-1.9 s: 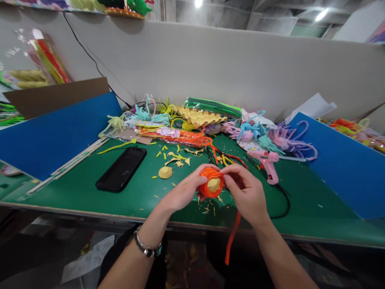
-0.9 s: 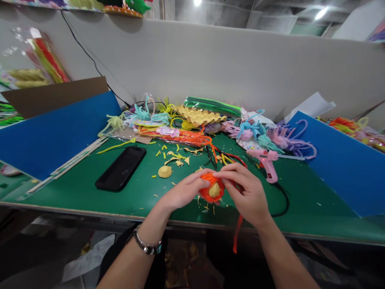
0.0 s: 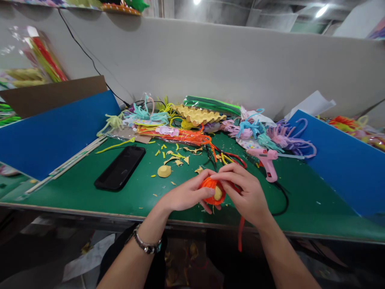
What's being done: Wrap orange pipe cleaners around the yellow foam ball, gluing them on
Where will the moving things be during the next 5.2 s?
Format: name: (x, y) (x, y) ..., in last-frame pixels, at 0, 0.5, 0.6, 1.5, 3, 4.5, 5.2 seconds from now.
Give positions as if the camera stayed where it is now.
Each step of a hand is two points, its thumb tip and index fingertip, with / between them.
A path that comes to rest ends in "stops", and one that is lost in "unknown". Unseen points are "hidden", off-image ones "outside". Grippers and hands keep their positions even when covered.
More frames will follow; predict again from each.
yellow foam ball wrapped in orange pipe cleaner: (214, 191) (213, 192) (212, 190) (206, 178) (214, 183) (214, 185) (215, 190)
left hand: (222, 191)/(218, 186) (215, 192)/(218, 186) (214, 192)/(218, 184) (202, 178)/(208, 168) (212, 179)/(220, 174) (213, 191)/(218, 175) (216, 187)/(222, 183)
right hand: (222, 178)/(208, 181) (219, 179)/(209, 181) (220, 179)/(211, 179) (224, 177)/(212, 175) (226, 175)/(220, 178) (230, 174)/(220, 178) (227, 175)/(217, 181)

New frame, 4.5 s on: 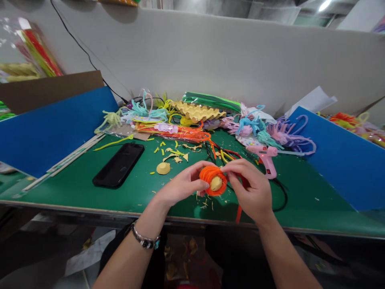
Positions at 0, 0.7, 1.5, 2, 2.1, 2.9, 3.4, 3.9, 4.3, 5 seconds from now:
yellow foam ball wrapped in orange pipe cleaner: (214, 181) (214, 186) (211, 180) (210, 178) (211, 178) (211, 177) (210, 172) (210, 170) (212, 171) (214, 168)
left hand: (213, 188)/(217, 171) (215, 183)/(221, 180) (212, 181)/(218, 171) (209, 178)/(217, 171) (209, 177)/(217, 171) (208, 178)/(216, 168) (212, 176)/(215, 161) (219, 180)/(218, 155) (214, 177)/(219, 150) (221, 179)/(218, 154)
right hand: (230, 171)/(220, 175) (227, 172)/(217, 178) (227, 172)/(217, 174) (227, 174)/(214, 175) (227, 174)/(214, 175) (226, 170)/(220, 172) (226, 170)/(222, 171) (225, 173)/(219, 162) (219, 175)/(219, 163) (218, 177)/(222, 161)

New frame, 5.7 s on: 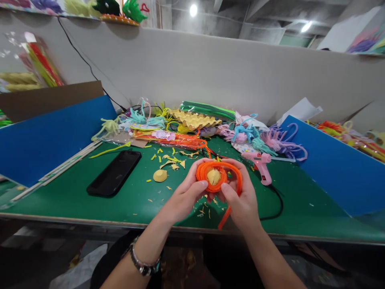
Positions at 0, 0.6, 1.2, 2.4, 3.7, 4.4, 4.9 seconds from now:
yellow foam ball wrapped in orange pipe cleaner: (212, 176) (210, 181) (210, 183) (209, 184) (218, 173) (208, 170) (216, 172)
left hand: (210, 181)/(211, 164) (205, 176)/(209, 170) (207, 179)/(208, 170) (205, 180)/(201, 175) (189, 162)/(188, 165) (192, 177)/(189, 180) (207, 168)/(194, 183)
right hand: (218, 182)/(221, 165) (217, 182)/(222, 168) (218, 182)/(219, 173) (215, 181)/(214, 175) (215, 182)/(222, 163) (207, 177)/(212, 162) (212, 179)/(217, 163)

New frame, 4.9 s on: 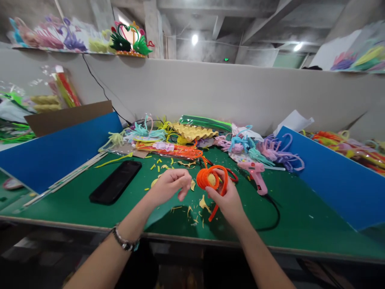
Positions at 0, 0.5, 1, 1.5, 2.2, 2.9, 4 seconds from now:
yellow foam ball wrapped in orange pipe cleaner: (208, 180) (194, 191) (192, 190) (195, 197) (194, 199) (193, 200) (190, 191)
left hand: (194, 174)/(184, 189) (190, 181)/(199, 176) (190, 189)/(199, 178) (194, 199)/(205, 189) (190, 198)/(201, 190) (187, 204)/(196, 188) (187, 192)/(193, 176)
right hand: (203, 186)/(208, 172) (196, 199)/(195, 181) (192, 198)/(194, 177) (204, 189)/(197, 187) (209, 189)/(200, 188) (205, 190)/(194, 193) (195, 199)/(192, 181)

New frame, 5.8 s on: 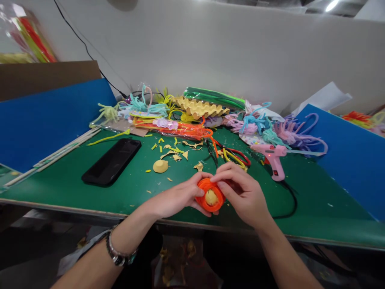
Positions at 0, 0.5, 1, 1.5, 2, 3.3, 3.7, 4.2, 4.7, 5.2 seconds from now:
yellow foam ball wrapped in orange pipe cleaner: (210, 195) (205, 183) (205, 181) (208, 181) (209, 183) (207, 183) (210, 183) (204, 177) stops
left hand: (209, 194)/(216, 185) (204, 183)/(210, 174) (201, 180)/(209, 172) (207, 180)/(214, 172) (202, 183)/(212, 167) (203, 185)/(212, 164) (208, 190)/(223, 167) (203, 175)/(207, 165) (199, 180)/(195, 165) (200, 175)/(201, 164)
right hand: (218, 180)/(209, 185) (218, 180)/(208, 177) (219, 178)/(210, 179) (220, 179)/(210, 174) (218, 182)/(211, 174) (203, 197)/(203, 166) (203, 196)/(209, 165) (206, 190)/(209, 167) (221, 182)/(208, 172) (223, 179)/(207, 174)

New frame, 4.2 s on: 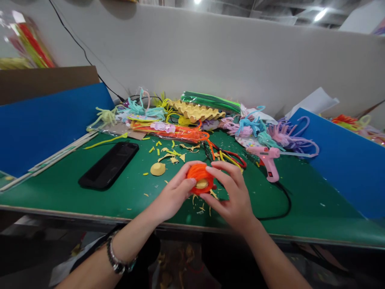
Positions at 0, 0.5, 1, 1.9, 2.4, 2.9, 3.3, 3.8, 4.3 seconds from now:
left hand: (200, 177)/(203, 167) (196, 182)/(192, 167) (197, 177)/(198, 166) (197, 181)/(203, 172) (200, 178)/(203, 172) (203, 179)/(205, 173) (203, 182)/(205, 172) (198, 180)/(203, 169) (200, 180)/(208, 170)
right hand: (202, 192)/(204, 169) (216, 184)/(204, 174) (219, 181)/(203, 176) (216, 183)/(200, 176) (218, 181)/(201, 174) (220, 181)/(205, 181) (218, 181)/(202, 180) (218, 178)/(210, 178) (216, 190)/(204, 188)

